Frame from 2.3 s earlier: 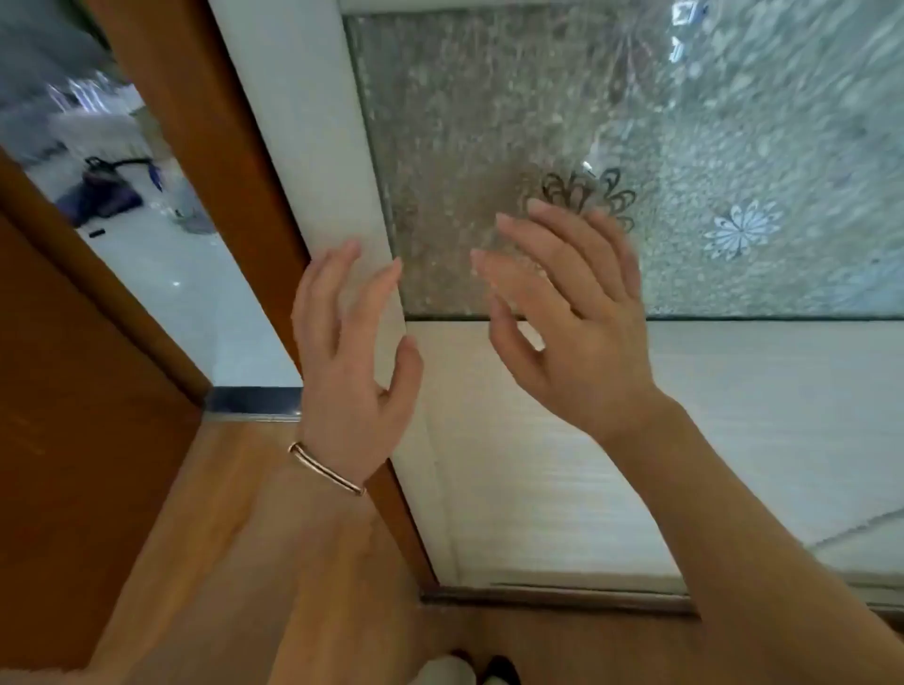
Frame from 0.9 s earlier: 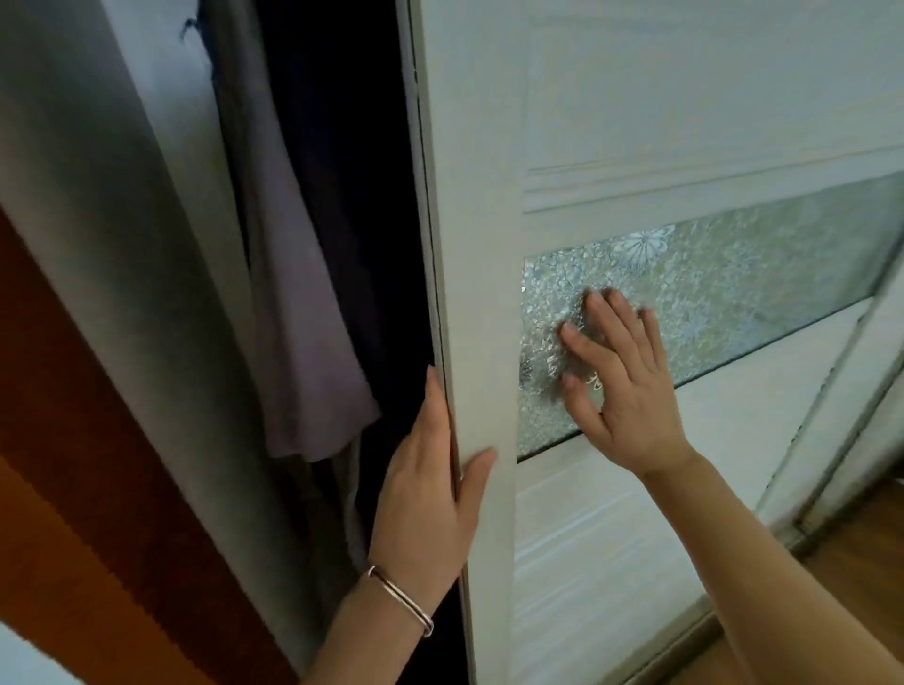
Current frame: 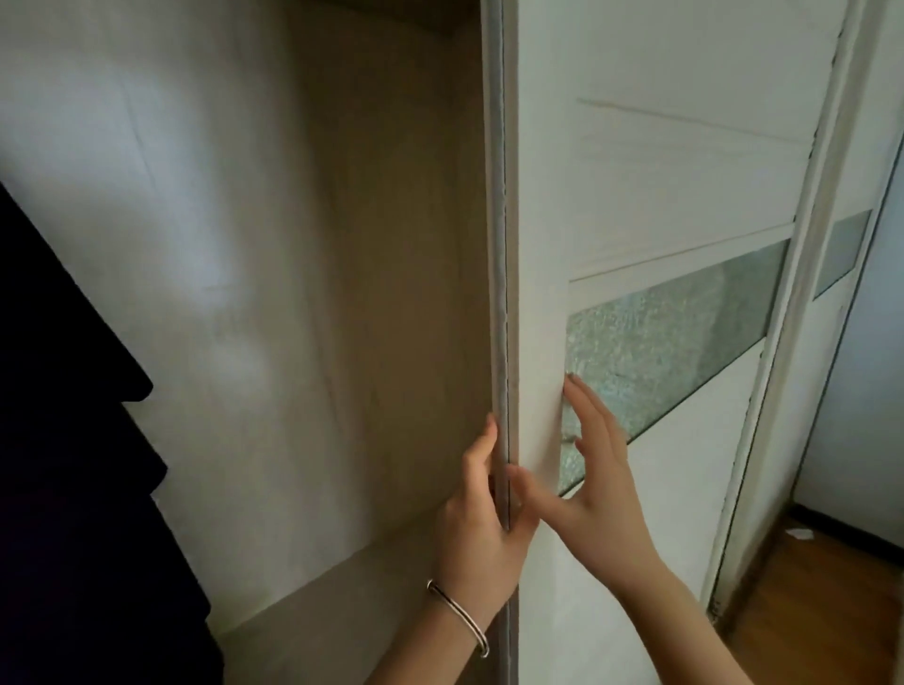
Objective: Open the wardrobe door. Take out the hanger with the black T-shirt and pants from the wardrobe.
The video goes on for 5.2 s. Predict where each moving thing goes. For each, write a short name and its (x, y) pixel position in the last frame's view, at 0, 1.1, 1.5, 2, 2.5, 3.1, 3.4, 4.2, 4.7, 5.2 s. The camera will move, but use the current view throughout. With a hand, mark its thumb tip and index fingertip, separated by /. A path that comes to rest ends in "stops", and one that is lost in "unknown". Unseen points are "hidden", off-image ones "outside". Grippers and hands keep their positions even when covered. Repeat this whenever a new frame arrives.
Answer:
white sliding wardrobe door: (657, 332) (696, 308) hidden hidden hidden hidden hidden hidden hidden hidden
black T-shirt and pants on hangers: (78, 480) (78, 480) (78, 480) (78, 480) outside outside outside hidden hidden hidden
left hand: (550, 499)/(504, 420) (602, 437)/(609, 426) (261, 476)/(263, 445) outside outside outside outside unknown
right hand: (509, 474)/(555, 377) (609, 399)/(646, 337) (334, 422)/(315, 426) outside outside outside outside unknown

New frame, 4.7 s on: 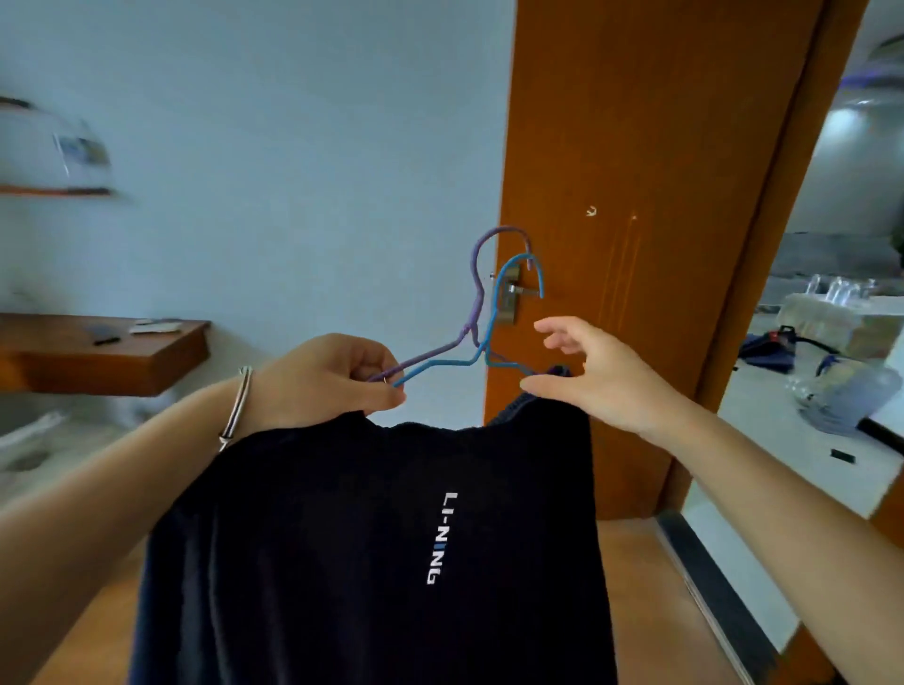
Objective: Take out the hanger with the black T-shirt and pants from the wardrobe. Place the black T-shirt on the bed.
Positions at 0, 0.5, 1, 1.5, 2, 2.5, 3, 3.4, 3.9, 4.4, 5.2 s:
black T-shirt and pants on hangers: (388, 544) (328, 461) (376, 356) (248, 369) (38, 394) outside outside outside outside outside outside
left hand: (404, 396)/(395, 402) (344, 329)/(332, 335) (299, 286)/(308, 285) (163, 290)/(162, 292) outside outside outside outside unknown
right hand: (518, 372)/(523, 319) (422, 313)/(413, 307) (368, 258)/(363, 263) (229, 267)/(218, 270) outside outside outside outside outside unknown

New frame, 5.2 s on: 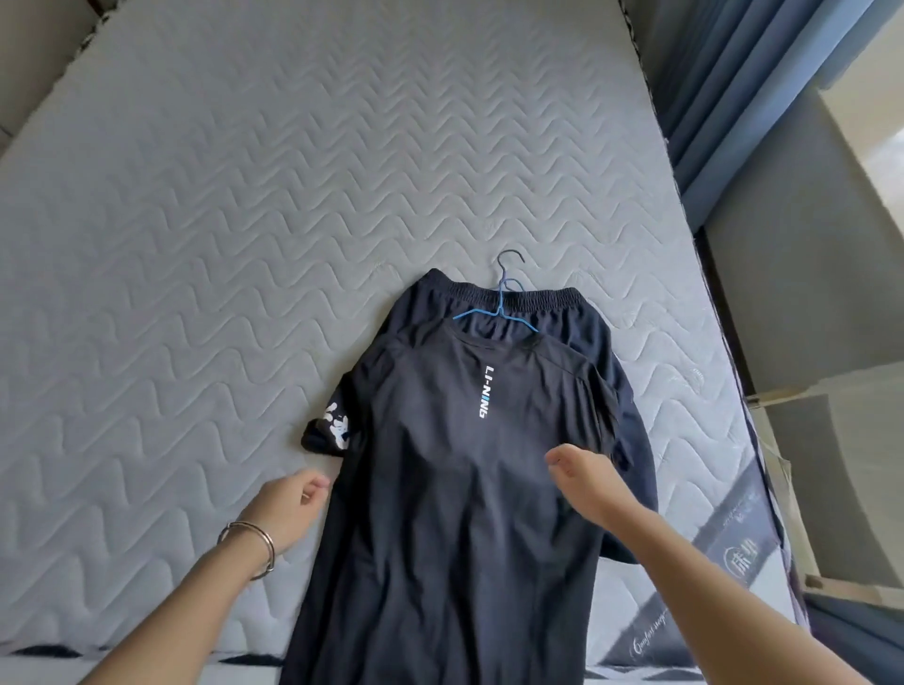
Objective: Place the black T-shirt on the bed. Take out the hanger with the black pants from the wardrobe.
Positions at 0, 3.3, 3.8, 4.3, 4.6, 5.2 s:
left hand: (319, 493)/(326, 487) outside unknown
right hand: (559, 466)/(552, 467) outside outside outside outside unknown

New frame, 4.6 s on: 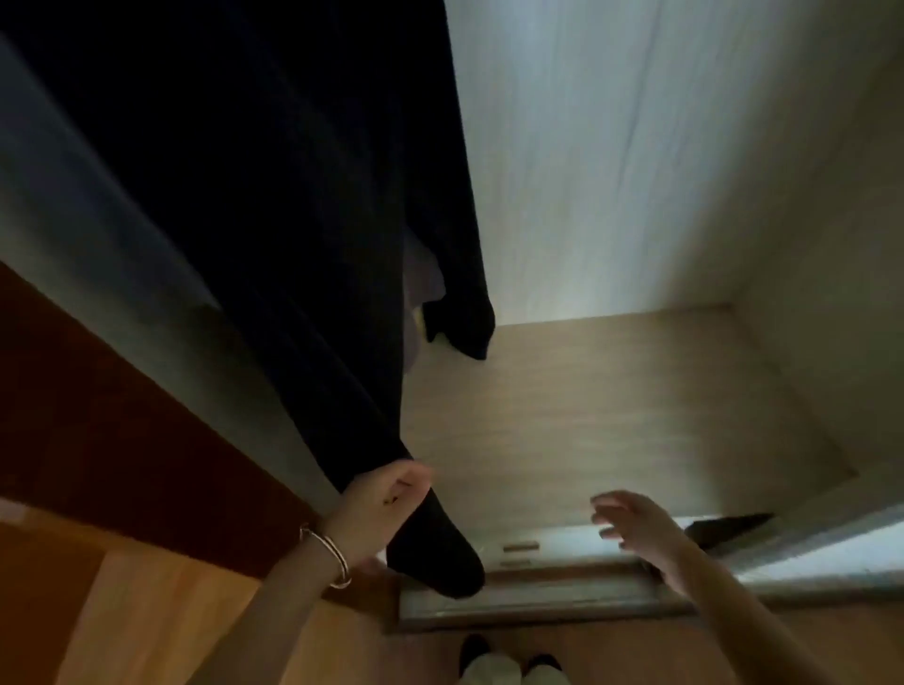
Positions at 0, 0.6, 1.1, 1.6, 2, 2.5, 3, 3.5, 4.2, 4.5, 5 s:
black drawstring pants on purple hanger: (297, 226) (297, 226) outside outside outside (64, 191) outside hidden hidden hidden hidden
right hand: (595, 512)/(565, 496) outside outside outside outside unknown

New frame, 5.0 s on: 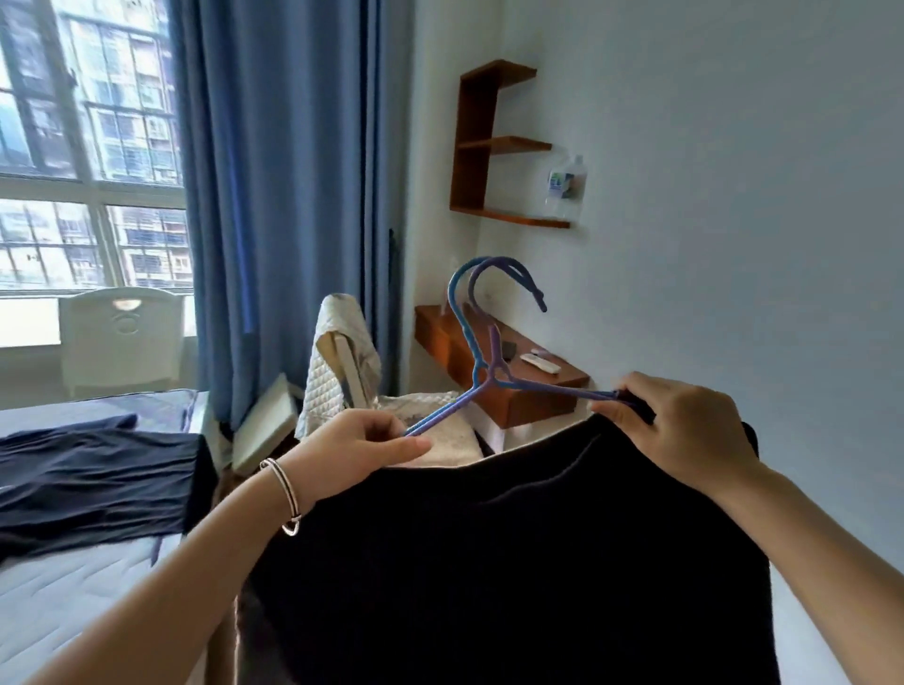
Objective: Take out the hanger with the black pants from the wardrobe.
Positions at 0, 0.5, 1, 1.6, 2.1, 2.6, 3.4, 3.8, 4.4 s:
black drawstring pants on purple hanger: (508, 572) (259, 430) (195, 413) (166, 367) (155, 406) (127, 398) outside outside outside
gray garment on blue hanger: hidden hidden hidden hidden (209, 408) (195, 412) outside outside outside
left hand: (437, 446)/(402, 458) (242, 332)/(211, 352) (164, 362)/(149, 379) (120, 365)/(104, 396) (85, 387)/(66, 421) outside outside outside outside
right hand: (595, 397)/(610, 402) (338, 318)/(322, 301) (203, 334)/(199, 337) (102, 318)/(88, 322) (116, 366)/(83, 358) (57, 340)/(45, 332) outside outside outside

